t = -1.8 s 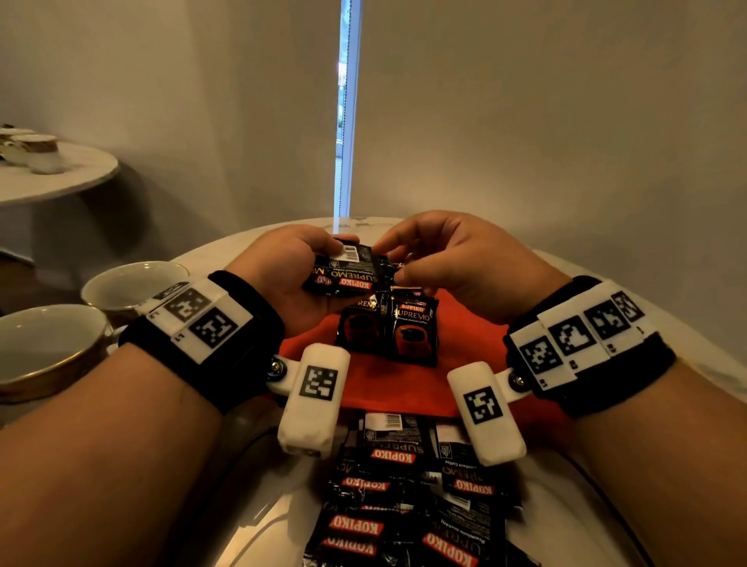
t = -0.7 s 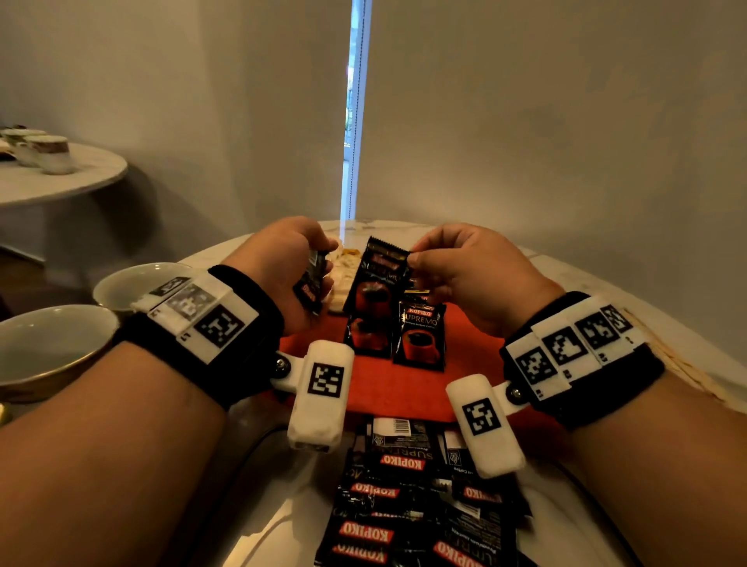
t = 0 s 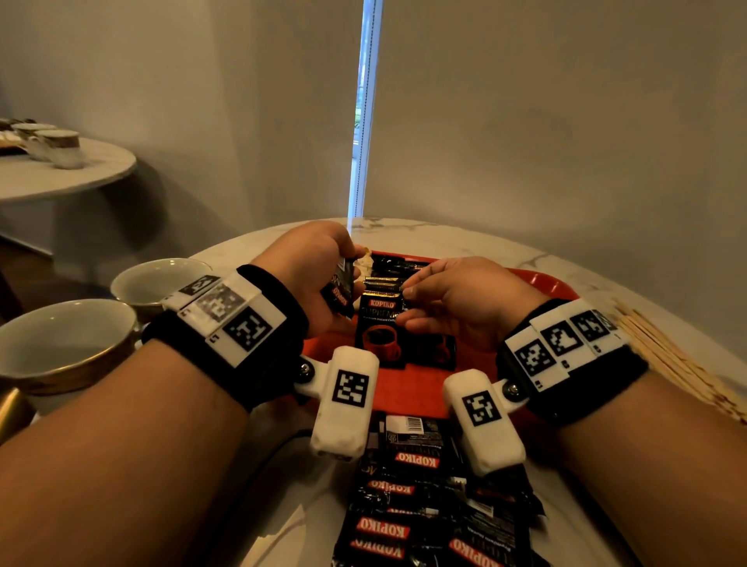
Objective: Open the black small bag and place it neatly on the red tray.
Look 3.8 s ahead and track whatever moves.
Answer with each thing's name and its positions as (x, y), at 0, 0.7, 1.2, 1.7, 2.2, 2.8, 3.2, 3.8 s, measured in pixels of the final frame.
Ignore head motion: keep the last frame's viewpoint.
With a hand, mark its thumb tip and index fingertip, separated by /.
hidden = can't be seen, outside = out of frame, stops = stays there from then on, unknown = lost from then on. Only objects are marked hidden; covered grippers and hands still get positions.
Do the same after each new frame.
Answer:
black Kopiko coffee sachet: (382, 326) (382, 326) (379, 332) (379, 335) (367, 330) (375, 325) (383, 335) (383, 335)
black Kopiko coffee sachet: (340, 288) (344, 290) (341, 288) (340, 291) (341, 291) (334, 276) (381, 263) (391, 267)
left hand: (353, 258)/(372, 255) (356, 264)/(374, 259) (353, 262)/(371, 258) (353, 265)/(370, 260) (351, 264)/(368, 260) (338, 241)/(361, 249) (369, 253)/(391, 233) (385, 257)/(395, 262)
right hand: (408, 297)/(404, 289) (406, 296)/(401, 290) (406, 293)/(405, 294) (396, 291)/(397, 310) (380, 317)/(373, 340) (389, 306)/(379, 323) (428, 279)/(415, 254) (419, 262)/(413, 257)

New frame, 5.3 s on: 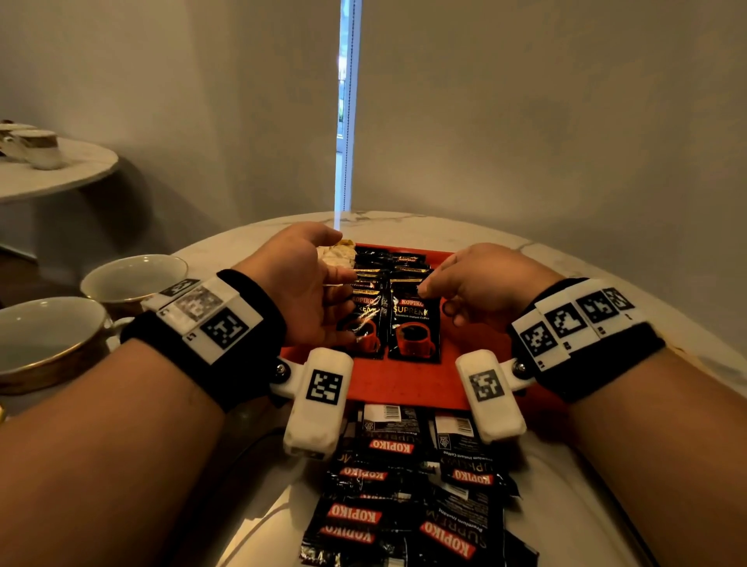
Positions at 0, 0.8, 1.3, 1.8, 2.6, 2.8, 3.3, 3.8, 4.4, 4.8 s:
bunch of black Kopiko sachets: (460, 504) (460, 504) (460, 504) (460, 504) (466, 479) (486, 454) (461, 513) (482, 500) (488, 454) (539, 405)
left hand: (344, 241)/(360, 280) (358, 233)/(376, 271) (360, 241)/(375, 282) (327, 207)/(352, 237) (319, 201)/(345, 223) (320, 201)/(347, 224) (324, 205)/(347, 229) (322, 204)/(348, 228) (322, 205)/(349, 227) (325, 198)/(351, 227)
right hand: (419, 297)/(429, 298) (405, 242)/(424, 303) (398, 229)/(414, 304) (360, 270)/(398, 297) outside/(455, 450) (469, 529)/(463, 475) outside/(432, 483) outside/(472, 503) (531, 506)/(527, 505) (559, 431)/(612, 437)

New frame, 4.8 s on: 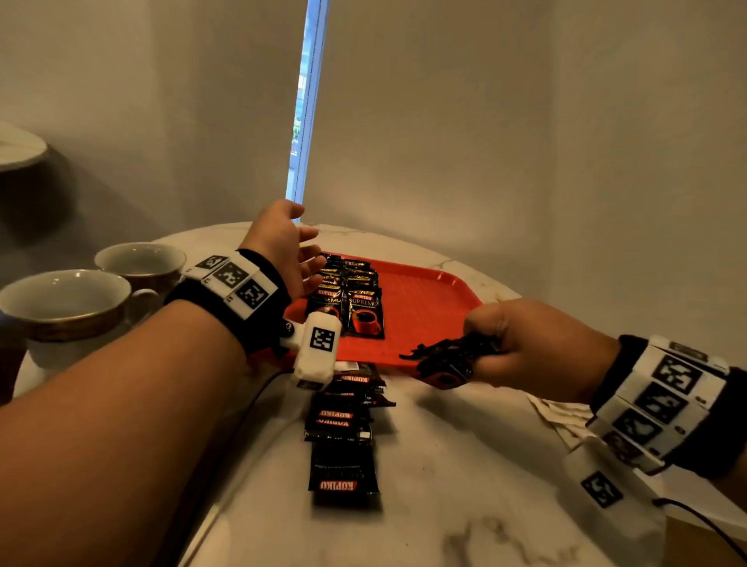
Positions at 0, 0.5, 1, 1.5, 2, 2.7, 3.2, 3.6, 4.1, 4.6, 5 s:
bunch of black Kopiko sachets: (449, 359) (432, 212) (343, 257) (349, 266) (341, 255) (349, 267) (349, 253) (415, 254) (410, 287) stops
black Kopiko coffee sachet: hidden hidden hidden hidden hidden (381, 217) (363, 207) (314, 217) (289, 248) (286, 269) (287, 275)
left hand: (306, 209)/(323, 233) (355, 192)/(372, 235) (357, 221)/(383, 240) (367, 223)/(392, 244) (349, 227)/(372, 227) (370, 237)/(377, 243) (366, 216)/(375, 234) (299, 225)/(312, 209) (274, 260)/(289, 245) (263, 273)/(285, 266) (277, 271)/(282, 268)
right hand: (459, 362)/(485, 359) (442, 220)/(448, 222) (345, 280)/(363, 226) (349, 289)/(373, 250) (384, 256)/(370, 232) (390, 230)/(391, 229) (362, 248)/(357, 230) (418, 251)/(413, 244) (411, 279)/(405, 278) stops

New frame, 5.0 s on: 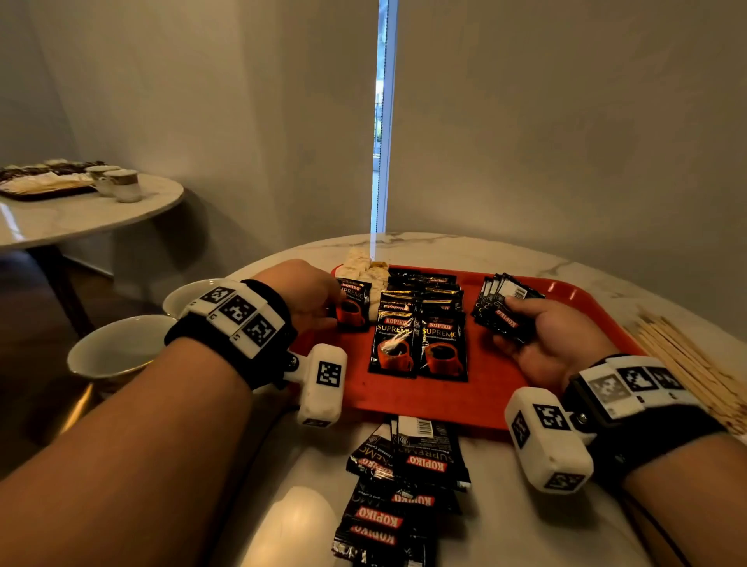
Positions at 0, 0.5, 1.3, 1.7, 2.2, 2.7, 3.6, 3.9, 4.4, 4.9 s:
bunch of black Kopiko sachets: (505, 307) (506, 308) (505, 309) (504, 310) (504, 309) (503, 309) (453, 302) (463, 305) (460, 296) (503, 282)
black Kopiko coffee sachet: hidden hidden hidden hidden hidden hidden hidden (458, 288) (435, 236) (361, 232)
left hand: (338, 300)/(345, 295) (345, 290)/(345, 289) (353, 299)/(358, 303) (354, 299)/(357, 302) (358, 286)/(356, 302) (357, 285)/(356, 295) (424, 310)/(459, 272) (439, 300)/(458, 279) (416, 244)/(418, 234) (344, 226)/(346, 210)
right hand: (500, 301)/(491, 298) (499, 302)/(493, 298) (498, 302)/(490, 298) (499, 303)/(491, 300) (498, 303)/(491, 300) (498, 302)/(489, 300) (452, 277)/(443, 276) (470, 242)/(432, 276) (454, 270)/(425, 271) (502, 267)/(493, 273)

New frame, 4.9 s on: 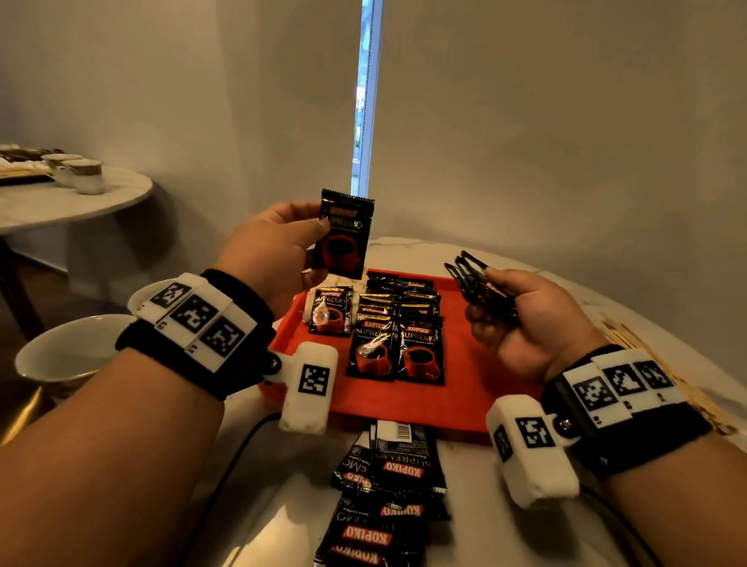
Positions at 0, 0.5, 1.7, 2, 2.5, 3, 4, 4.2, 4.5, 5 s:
bunch of black Kopiko sachets: (481, 288) (490, 317) (488, 320) (488, 319) (488, 319) (484, 311) (438, 310) (440, 307) (445, 301) (490, 316)
black Kopiko coffee sachet: (343, 234) (330, 300) (331, 320) (329, 321) (339, 319) (336, 321) (333, 332) stops
black Kopiko coffee sachet: hidden hidden hidden hidden hidden hidden (432, 295) (424, 283) (386, 236) (330, 274)
left hand: (326, 227)/(328, 210) (321, 290)/(330, 287) (334, 296)/(334, 297) (333, 291)/(335, 294) (346, 301)/(348, 319) (343, 276)/(346, 276) (396, 301)/(417, 286) (396, 285)/(409, 269) (368, 243)/(363, 234) (316, 271)/(320, 270)
right hand: (480, 273)/(471, 278) (486, 303)/(473, 306) (484, 303)/(470, 308) (485, 304)/(470, 308) (484, 304)/(469, 309) (483, 296)/(470, 301) (447, 254)/(417, 284) (445, 252)/(414, 279) (457, 257)/(427, 278) (499, 283)/(478, 303)

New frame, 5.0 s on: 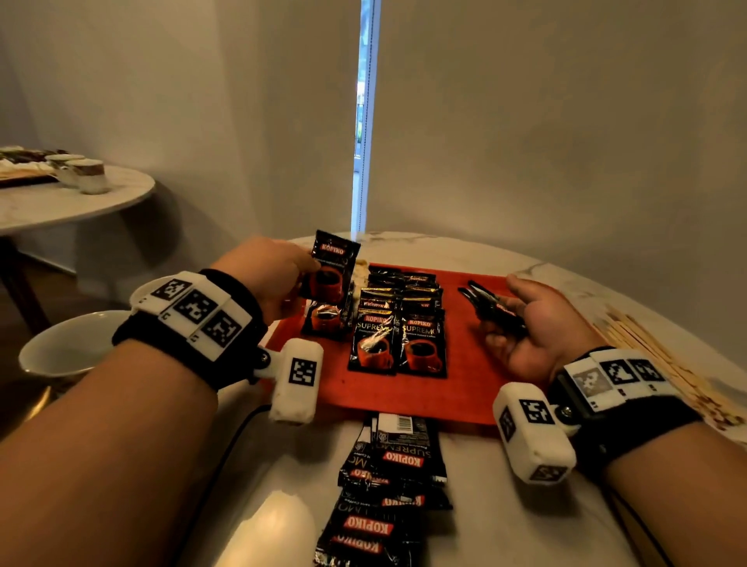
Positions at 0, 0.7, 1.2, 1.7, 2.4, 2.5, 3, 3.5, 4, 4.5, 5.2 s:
bunch of black Kopiko sachets: (493, 309) (490, 312) (490, 313) (490, 313) (489, 314) (489, 315) (489, 315) (469, 295) (442, 305) (437, 295) (482, 312)
black Kopiko coffee sachet: (330, 268) (331, 304) (325, 315) (326, 319) (337, 317) (338, 317) (333, 321) (329, 330) stops
black Kopiko coffee sachet: hidden hidden hidden hidden hidden hidden hidden hidden (431, 288) (422, 259) (325, 253)
left hand: (317, 266)/(321, 265) (313, 300)/(323, 294) (326, 298)/(324, 299) (327, 298)/(328, 300) (345, 300)/(346, 308) (345, 299)/(344, 306) (339, 293)/(342, 301) (387, 267)/(405, 247) (407, 310)/(441, 281) (398, 262)/(418, 251) (310, 239)/(300, 219)
right hand: (501, 275)/(480, 296) (497, 279)/(473, 301) (497, 278)/(472, 301) (495, 279)/(471, 302) (496, 280)/(472, 302) (497, 280)/(472, 302) (497, 280)/(473, 302) (473, 262)/(456, 277) (438, 276)/(423, 264) (438, 263)/(420, 269) (486, 308)/(482, 296)

